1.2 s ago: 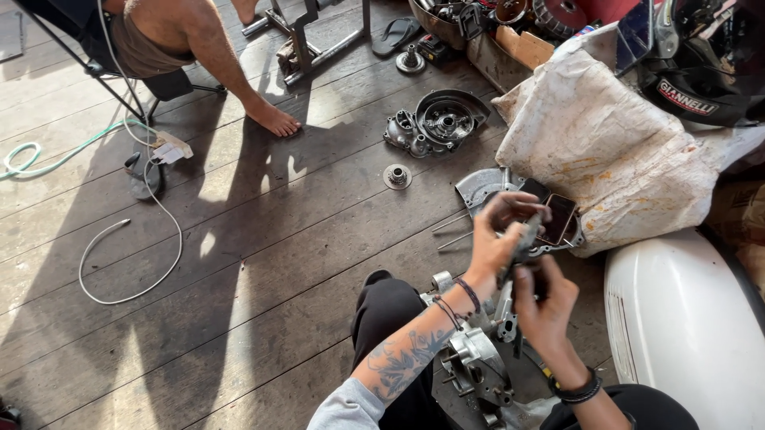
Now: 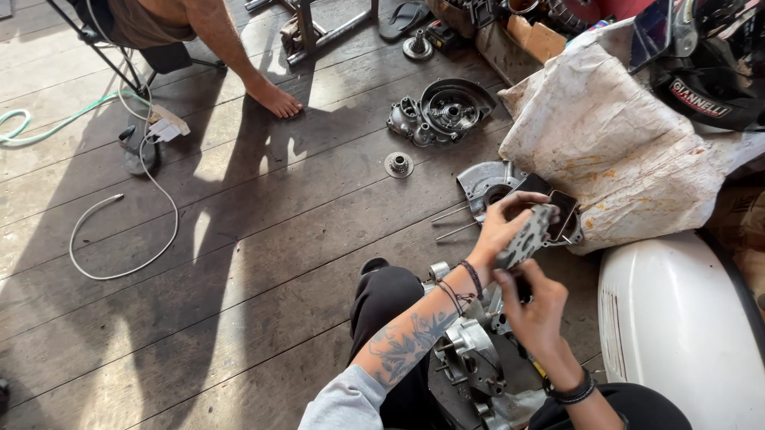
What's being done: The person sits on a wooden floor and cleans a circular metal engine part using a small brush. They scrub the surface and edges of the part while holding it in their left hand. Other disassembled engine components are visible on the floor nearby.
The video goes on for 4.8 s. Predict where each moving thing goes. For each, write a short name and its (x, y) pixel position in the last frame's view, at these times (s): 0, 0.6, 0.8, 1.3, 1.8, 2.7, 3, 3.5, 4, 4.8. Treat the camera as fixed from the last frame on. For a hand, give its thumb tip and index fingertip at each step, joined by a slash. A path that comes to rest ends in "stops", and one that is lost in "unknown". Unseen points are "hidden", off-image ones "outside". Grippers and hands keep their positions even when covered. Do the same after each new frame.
small dark brush: (522, 287) (564, 264) (530, 276) (565, 263) (529, 281) (542, 265) (521, 283) (555, 266) stops
right hand: (501, 270)/(506, 278) (542, 249)/(545, 258) (513, 260)/(521, 267) (538, 247)/(540, 255) (516, 263)/(522, 271) (526, 251)/(530, 257) (507, 265)/(513, 272) (537, 252)/(539, 259) (551, 246)/(548, 254) (541, 250)/(538, 258)

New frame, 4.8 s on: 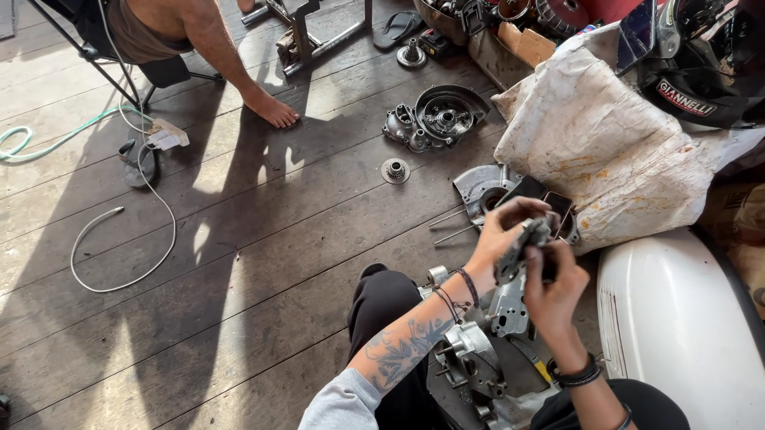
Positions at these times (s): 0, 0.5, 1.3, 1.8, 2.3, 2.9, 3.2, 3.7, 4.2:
small dark brush: (547, 264) (542, 269) (542, 270) (518, 281) (556, 259) (535, 269) (534, 270) (534, 271) (532, 282)
left hand: (537, 218)/(548, 202) (538, 216)/(547, 199) (536, 219)/(548, 200) (533, 206)/(530, 196) (552, 219)/(554, 211) (545, 213)/(544, 205) (545, 213)/(545, 204) (548, 212)/(545, 205) (551, 222)/(548, 212)
right hand: (533, 249)/(531, 257) (530, 251)/(528, 260) (521, 254)/(522, 263) (507, 266)/(511, 266) (536, 248)/(542, 255) (516, 260)/(524, 261) (517, 258)/(526, 259) (517, 259)/(527, 261) (516, 270)/(523, 270)

